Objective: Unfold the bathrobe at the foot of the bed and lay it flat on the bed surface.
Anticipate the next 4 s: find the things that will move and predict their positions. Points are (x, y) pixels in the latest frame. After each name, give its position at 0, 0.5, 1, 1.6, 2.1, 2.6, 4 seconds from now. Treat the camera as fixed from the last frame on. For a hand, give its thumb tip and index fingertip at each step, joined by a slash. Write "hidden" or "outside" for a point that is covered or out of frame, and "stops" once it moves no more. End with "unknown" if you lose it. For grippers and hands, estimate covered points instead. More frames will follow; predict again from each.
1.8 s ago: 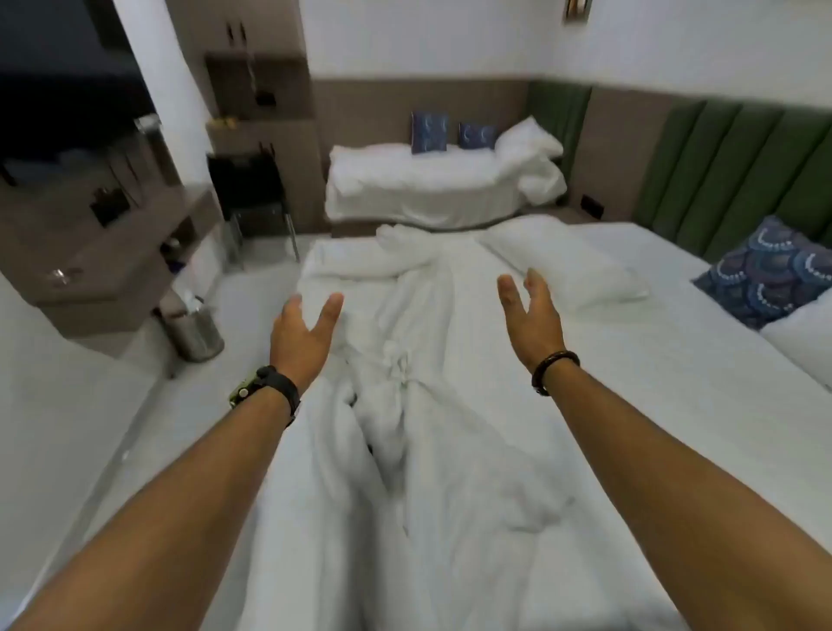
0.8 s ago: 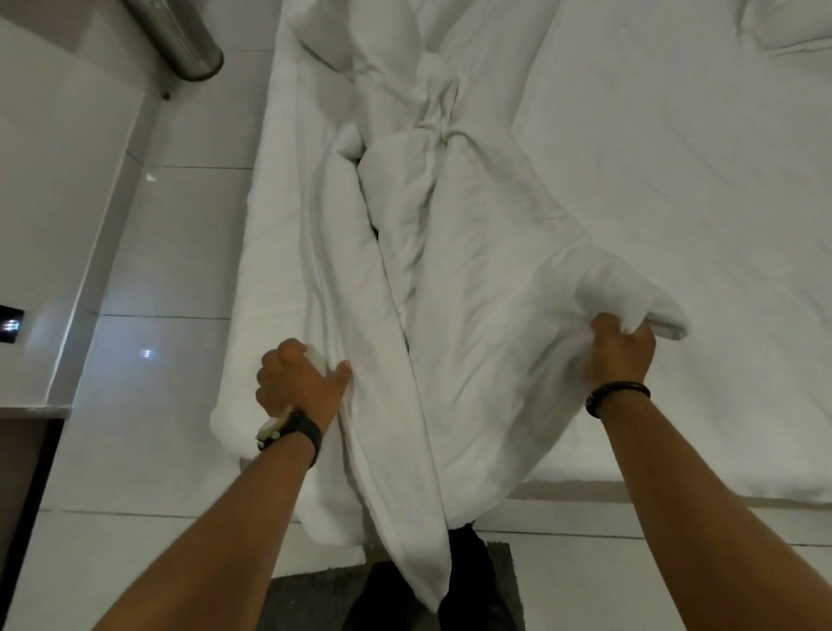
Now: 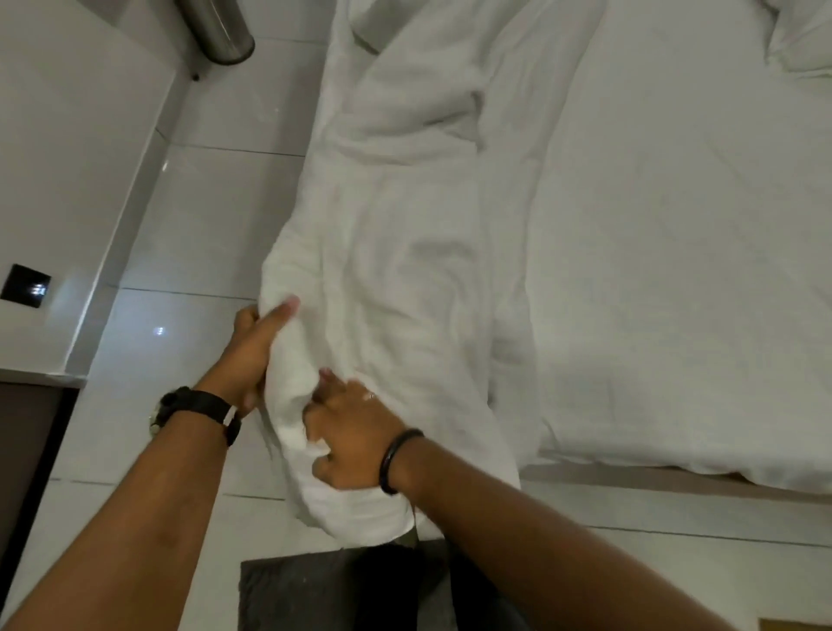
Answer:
white bathrobe: (416, 195) (421, 208) (491, 220) (482, 228) (479, 234) (475, 213) (475, 213)
left hand: (291, 294)/(291, 309) (293, 361)/(296, 354) (294, 416)/(295, 419) (308, 372)/(293, 396) (353, 366)/(287, 351) (419, 378)/(401, 336) (401, 252)/(413, 228)
right hand: (316, 466)/(311, 427) (507, 370)/(519, 385) (725, 406)/(734, 434) (672, 372)/(691, 391) (539, 388)/(571, 355) (555, 382)/(593, 351) (425, 303)/(484, 329)

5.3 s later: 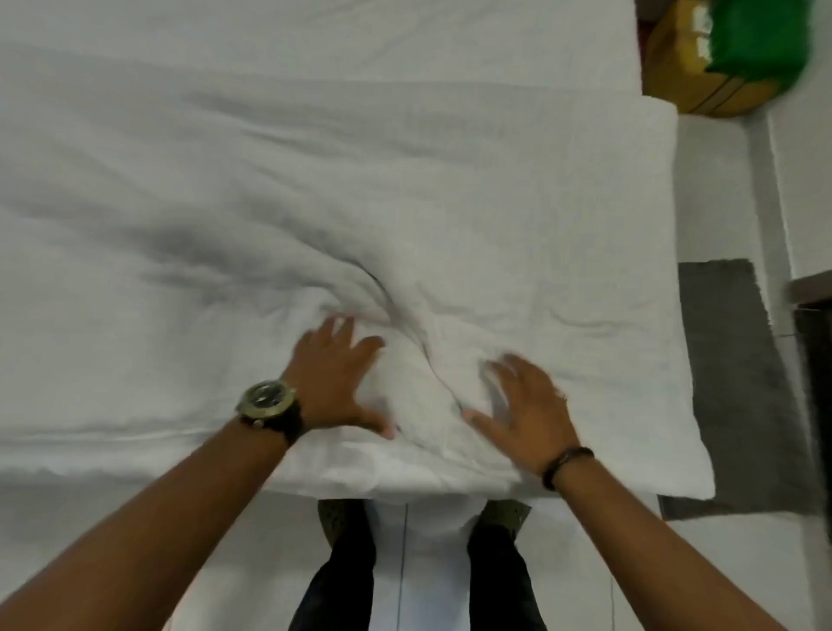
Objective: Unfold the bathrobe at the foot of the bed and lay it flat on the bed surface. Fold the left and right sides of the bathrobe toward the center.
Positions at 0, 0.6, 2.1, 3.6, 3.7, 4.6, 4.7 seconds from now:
white bathrobe: (312, 273) (287, 266) (339, 296) (339, 296) (339, 296) (339, 296) (231, 279)
left hand: (381, 435)/(371, 339) (203, 420)/(227, 371) (272, 424)/(248, 363) (316, 207)/(280, 152) (317, 208)/(282, 150) outside outside
right hand: (464, 425)/(492, 375) (495, 472)/(490, 416) (509, 429)/(554, 399) (540, 144)/(594, 142) (506, 150)/(555, 152) outside/(119, 353) (16, 386)/(123, 355)

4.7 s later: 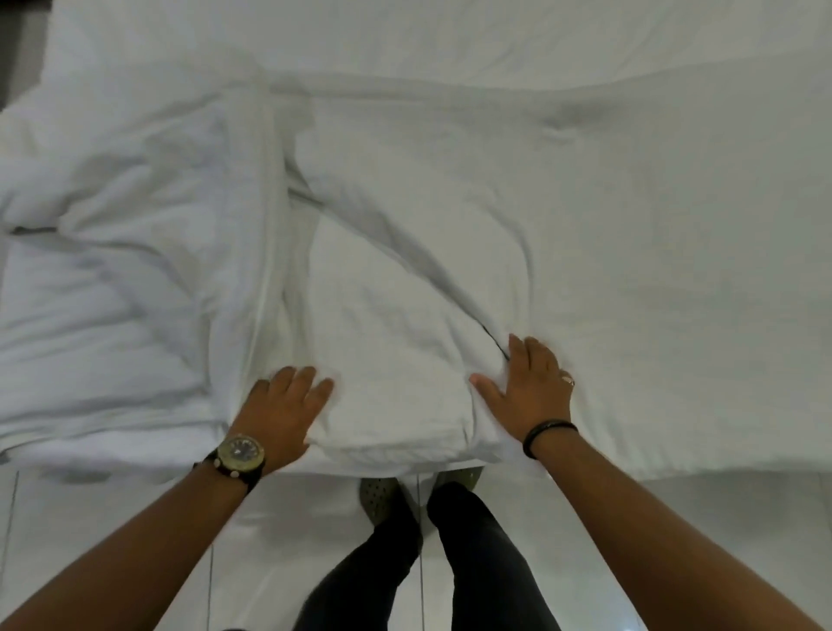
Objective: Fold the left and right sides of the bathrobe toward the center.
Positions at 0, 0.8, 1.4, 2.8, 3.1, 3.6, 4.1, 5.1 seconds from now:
white bathrobe: (455, 273) (492, 276) stops
left hand: (294, 457)/(317, 393) (348, 414)/(337, 368) (382, 310)/(366, 271) (386, 262)/(360, 213) (385, 260)/(355, 218) (395, 250)/(369, 203) (235, 341)/(269, 266) (211, 324)/(270, 240)
right hand: (474, 377)/(517, 342) (356, 395)/(379, 354) (392, 298)/(403, 271) (467, 201)/(490, 172) (755, 285)/(811, 302) (504, 351)/(546, 347) (269, 364)/(332, 352) (293, 355)/(336, 349)

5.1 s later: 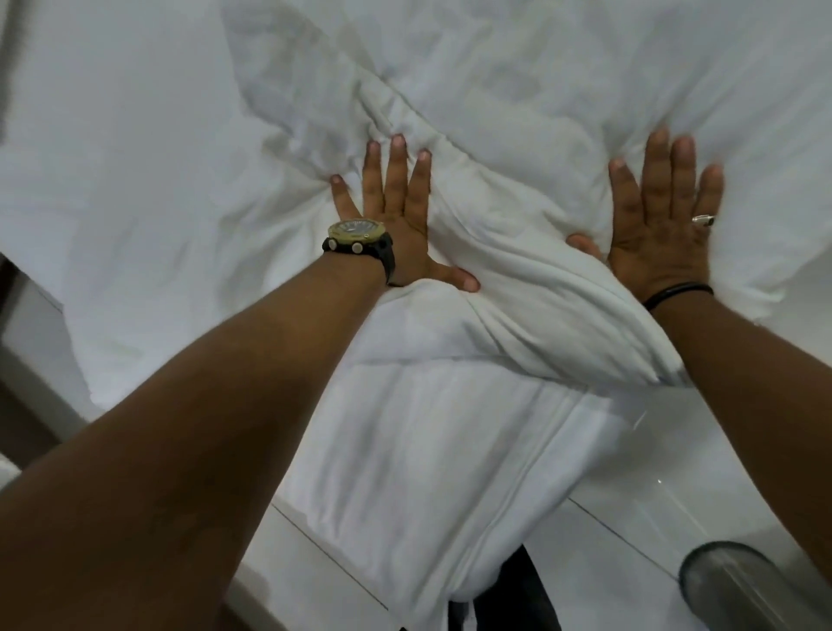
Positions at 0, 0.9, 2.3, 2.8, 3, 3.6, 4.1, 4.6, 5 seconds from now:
white bathrobe: (481, 208) (405, 191) (345, 287) (326, 280) (352, 277) (311, 260) (582, 197) stops
left hand: (483, 280)/(417, 148) (238, 274)/(158, 149) (94, 325)/(99, 306) (71, 349)/(72, 337) (63, 397)/(76, 367) (83, 359)/(67, 319) (169, 417)/(182, 327) (275, 274)/(276, 172) (340, 178)/(325, 41)
right hand: (575, 229)/(624, 157) (373, 285)/(431, 271) (415, 612)/outside outside outside (352, 568)/(407, 582) (372, 549)/(438, 537) (381, 346)/(451, 326) (454, 279)/(557, 292)

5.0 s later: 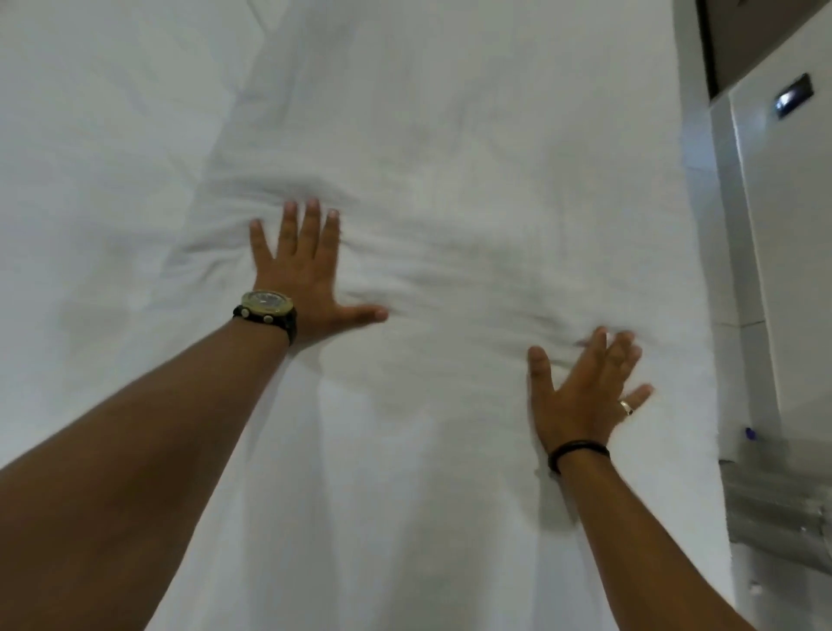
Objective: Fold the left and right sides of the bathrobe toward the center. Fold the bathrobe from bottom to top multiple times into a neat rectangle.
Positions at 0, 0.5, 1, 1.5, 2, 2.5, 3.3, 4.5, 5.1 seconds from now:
white bathrobe: (449, 260) (449, 260) (449, 260) (449, 260) (449, 260) (449, 260) (393, 570) outside (512, 79)
left hand: (386, 301)/(328, 206) (376, 286)/(330, 212) (372, 290)/(327, 216) (369, 284)/(324, 212) (199, 534)/(162, 458) outside outside outside outside
right hand: (522, 335)/(580, 315) (568, 207)/(618, 191) (397, 164)/(415, 127) (638, 170)/(680, 193) (594, 596)/(656, 576) outside outside outside outside

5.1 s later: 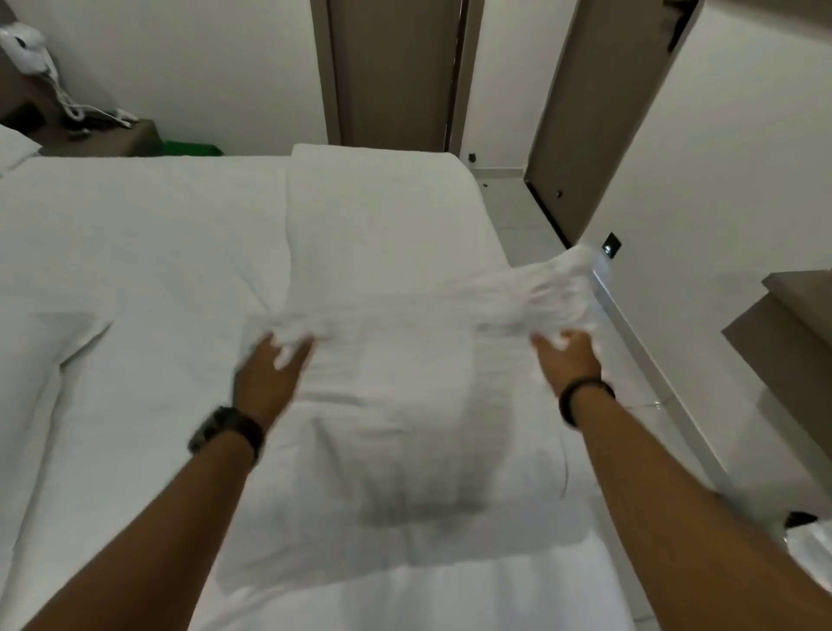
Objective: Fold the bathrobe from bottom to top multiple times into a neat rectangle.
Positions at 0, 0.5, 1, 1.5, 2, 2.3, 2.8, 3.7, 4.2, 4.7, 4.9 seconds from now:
white bathrobe: (410, 358) (413, 358) (422, 355) (422, 419) (379, 612) (375, 517) (382, 334) (381, 341) (374, 429) (327, 569) (309, 609)
left hand: (308, 337)/(279, 336) (302, 485)/(300, 514) (302, 464)/(282, 476) (248, 601)/(215, 599) outside (127, 587)/(102, 584) (329, 410)/(290, 394) (250, 489)/(267, 462) outside outside outside
right hand: (526, 328)/(548, 336) (536, 444)/(540, 482) (551, 445)/(559, 455) (585, 541)/(597, 541) outside (638, 590)/(661, 584) (431, 386)/(462, 376) (509, 461)/(492, 444) outside/(542, 630) outside outside

